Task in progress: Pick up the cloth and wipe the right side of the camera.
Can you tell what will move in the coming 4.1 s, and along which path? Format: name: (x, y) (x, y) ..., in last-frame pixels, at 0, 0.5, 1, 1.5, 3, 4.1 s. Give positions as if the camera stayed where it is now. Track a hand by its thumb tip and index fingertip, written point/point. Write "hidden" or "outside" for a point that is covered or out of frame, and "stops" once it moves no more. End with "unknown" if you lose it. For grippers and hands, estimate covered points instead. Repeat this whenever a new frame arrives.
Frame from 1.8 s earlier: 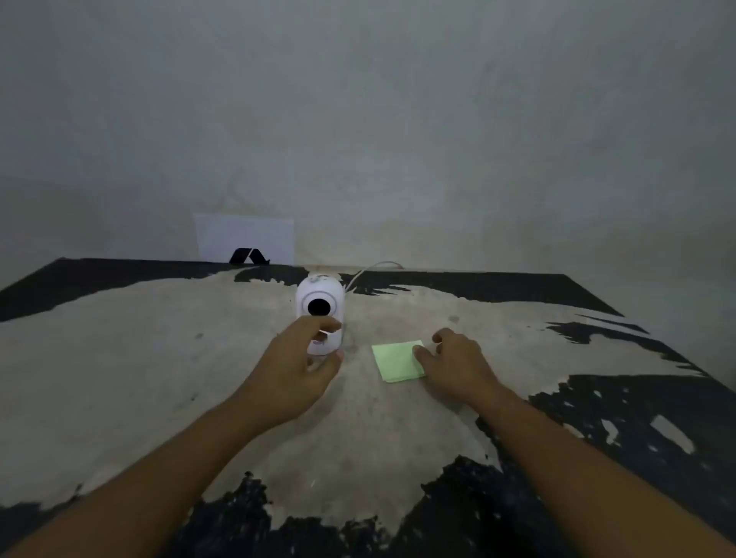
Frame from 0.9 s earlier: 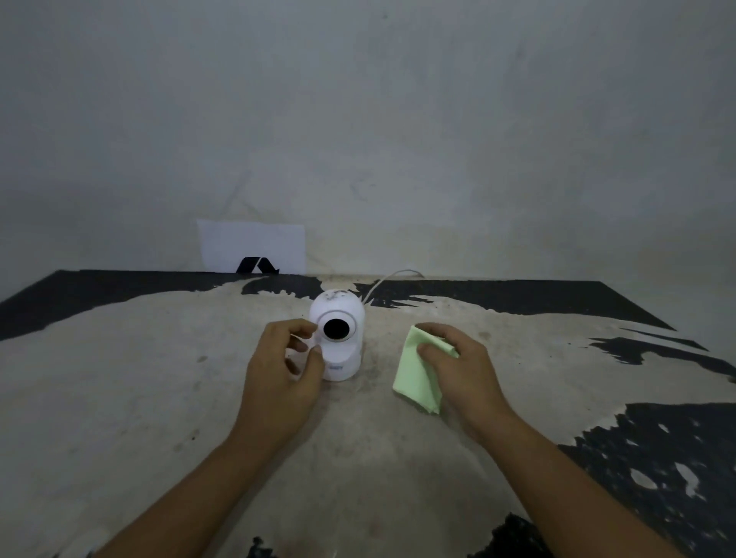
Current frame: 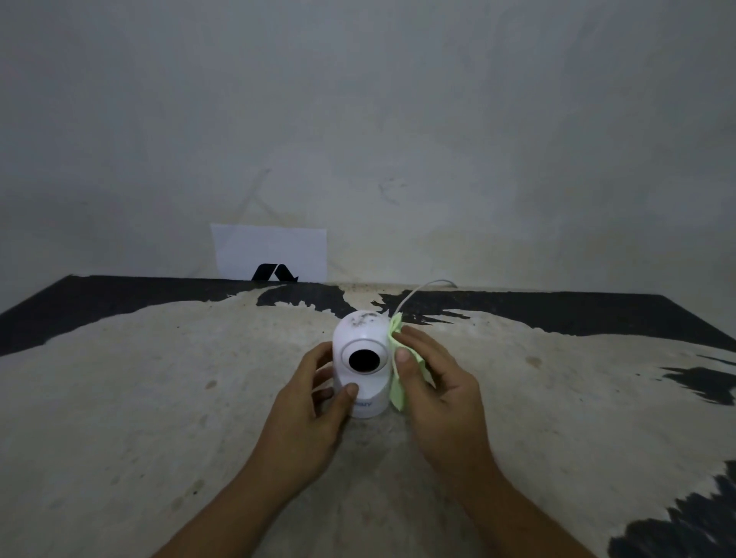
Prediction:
light green cloth: (404, 364) (395, 369) (393, 355) (402, 355) (380, 425) (402, 369)
right hand: (400, 358)/(397, 331) (392, 360)/(396, 329) (400, 361)/(401, 325) (396, 364)/(398, 330) (377, 399)/(382, 404) (404, 366)/(407, 331)

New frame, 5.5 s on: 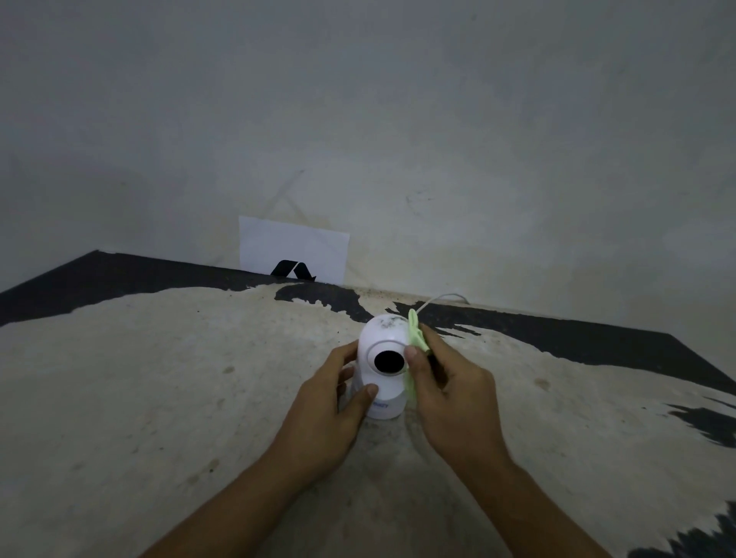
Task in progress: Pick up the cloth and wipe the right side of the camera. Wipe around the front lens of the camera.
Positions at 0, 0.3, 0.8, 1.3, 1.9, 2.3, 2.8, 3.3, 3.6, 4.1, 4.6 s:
light green cloth: (415, 345) (399, 338) (419, 331) (419, 332) (425, 364) (422, 397) (413, 409) (411, 392) (380, 370) (397, 347) (402, 364)
right hand: (410, 354)/(421, 319) (411, 369)/(409, 329) (427, 341)/(417, 318) (429, 324)/(411, 315) (430, 343)/(413, 331) (428, 373)/(415, 357) (422, 385)/(422, 365) (420, 373)/(422, 348) (386, 393)/(380, 365) (397, 385)/(392, 355) (399, 397)/(384, 373)

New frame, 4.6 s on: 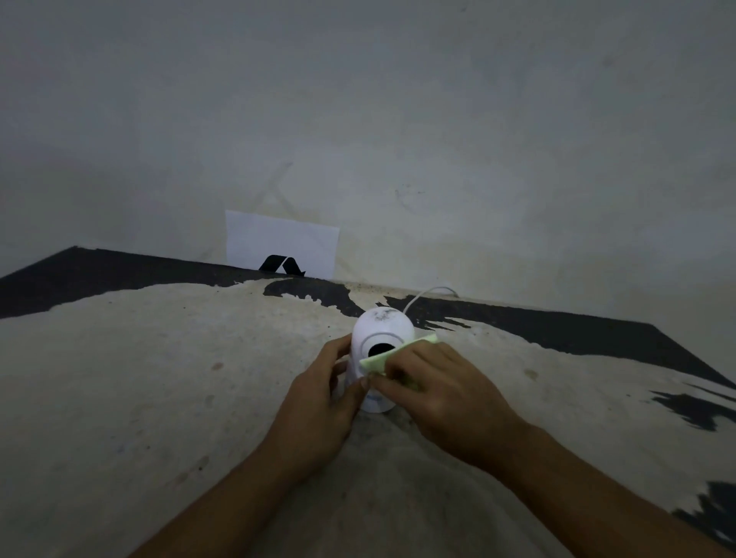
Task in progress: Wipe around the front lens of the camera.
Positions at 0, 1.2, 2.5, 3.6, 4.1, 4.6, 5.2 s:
light green cloth: (393, 356) (389, 333) (397, 328) (391, 313) (384, 318) (376, 343) (389, 308)
right hand: (392, 388)/(375, 365) (387, 363)/(390, 325) (403, 338)/(402, 300) (408, 320)/(399, 294) (381, 362)/(383, 318) (374, 387)/(359, 352) (399, 300)/(377, 302)

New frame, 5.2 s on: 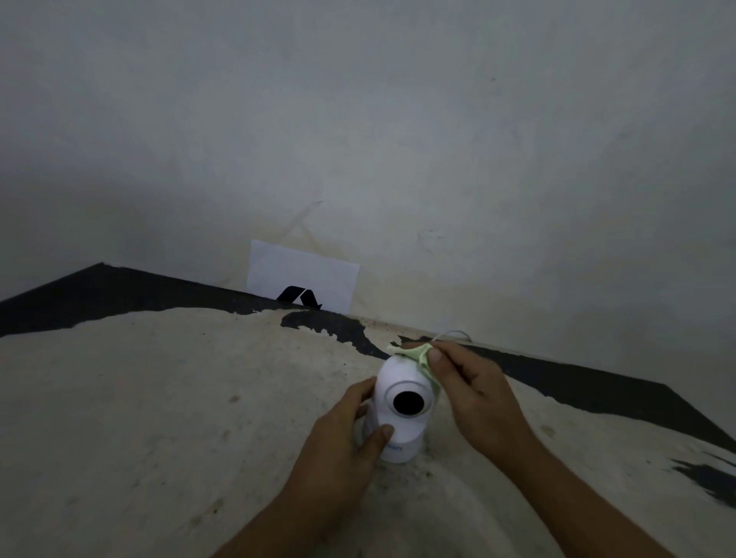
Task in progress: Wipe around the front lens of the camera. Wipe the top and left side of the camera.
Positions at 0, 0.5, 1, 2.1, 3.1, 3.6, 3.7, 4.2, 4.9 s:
light green cloth: (417, 357) (392, 359) (395, 352) (426, 388) (408, 366) (390, 396) (403, 408) (378, 422) (395, 392)
left hand: (401, 421)/(381, 372) (398, 420)/(340, 360) (397, 419)/(341, 359) (415, 409)/(417, 349) (438, 425)/(393, 357) (436, 431)/(387, 365) (442, 451)/(392, 379) (420, 436)/(391, 396) (436, 455)/(391, 386)
right hand: (428, 350)/(406, 350) (389, 340)/(377, 357) (395, 336)/(382, 341) (442, 389)/(440, 344) (406, 423)/(436, 374) (437, 415)/(439, 372) (439, 413)/(440, 374) (408, 424)/(436, 371) (405, 426)/(437, 374)

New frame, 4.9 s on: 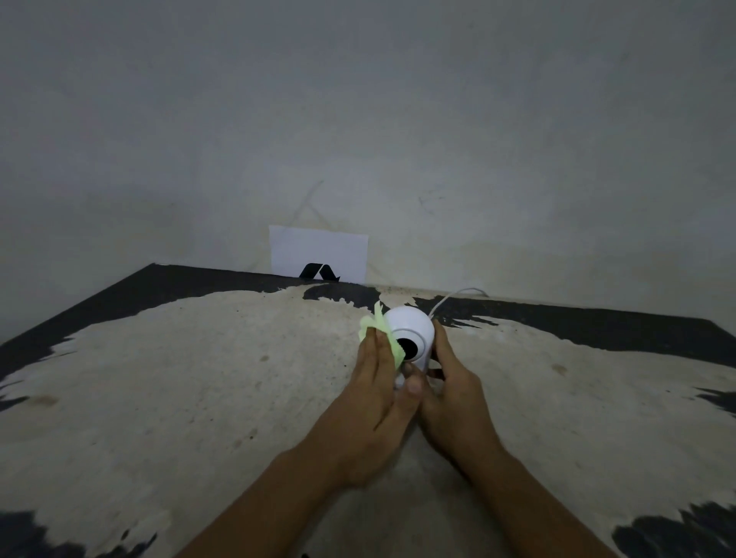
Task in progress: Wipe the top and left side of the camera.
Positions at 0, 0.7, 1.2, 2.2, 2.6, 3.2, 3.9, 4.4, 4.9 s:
light green cloth: (382, 334) (378, 353) (374, 348) (377, 334) (378, 329) (378, 354) (376, 371) (368, 374) (370, 369)
left hand: (416, 379)/(382, 331) (427, 408)/(386, 347) (414, 376)/(379, 334) (374, 324)/(392, 333) (389, 352)/(369, 328) (429, 408)/(387, 356) (434, 441)/(401, 372) (415, 425)/(380, 361) (353, 328)/(391, 338)
right hand: (401, 366)/(431, 320) (403, 369)/(433, 320) (401, 368)/(427, 322) (403, 368)/(432, 318) (403, 369)/(433, 319) (419, 361)/(431, 323) (426, 352)/(427, 322) (414, 348)/(420, 313) (426, 344)/(426, 313)

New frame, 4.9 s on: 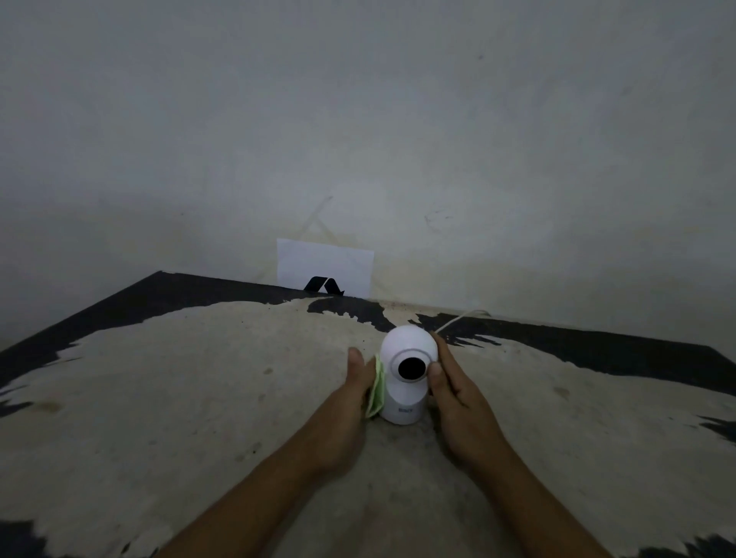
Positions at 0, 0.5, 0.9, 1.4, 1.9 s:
light green cloth: (376, 387) (380, 386) (377, 374) (412, 434) (526, 445)
left hand: (361, 345)/(396, 356) (383, 359)/(390, 344) (386, 379)/(389, 354) (389, 424)/(403, 404) (510, 448)/(495, 424)
right hand: (432, 363)/(432, 331) (430, 365)/(431, 333) (429, 369)/(432, 335) (460, 377)/(455, 357) (549, 434)/(558, 413)

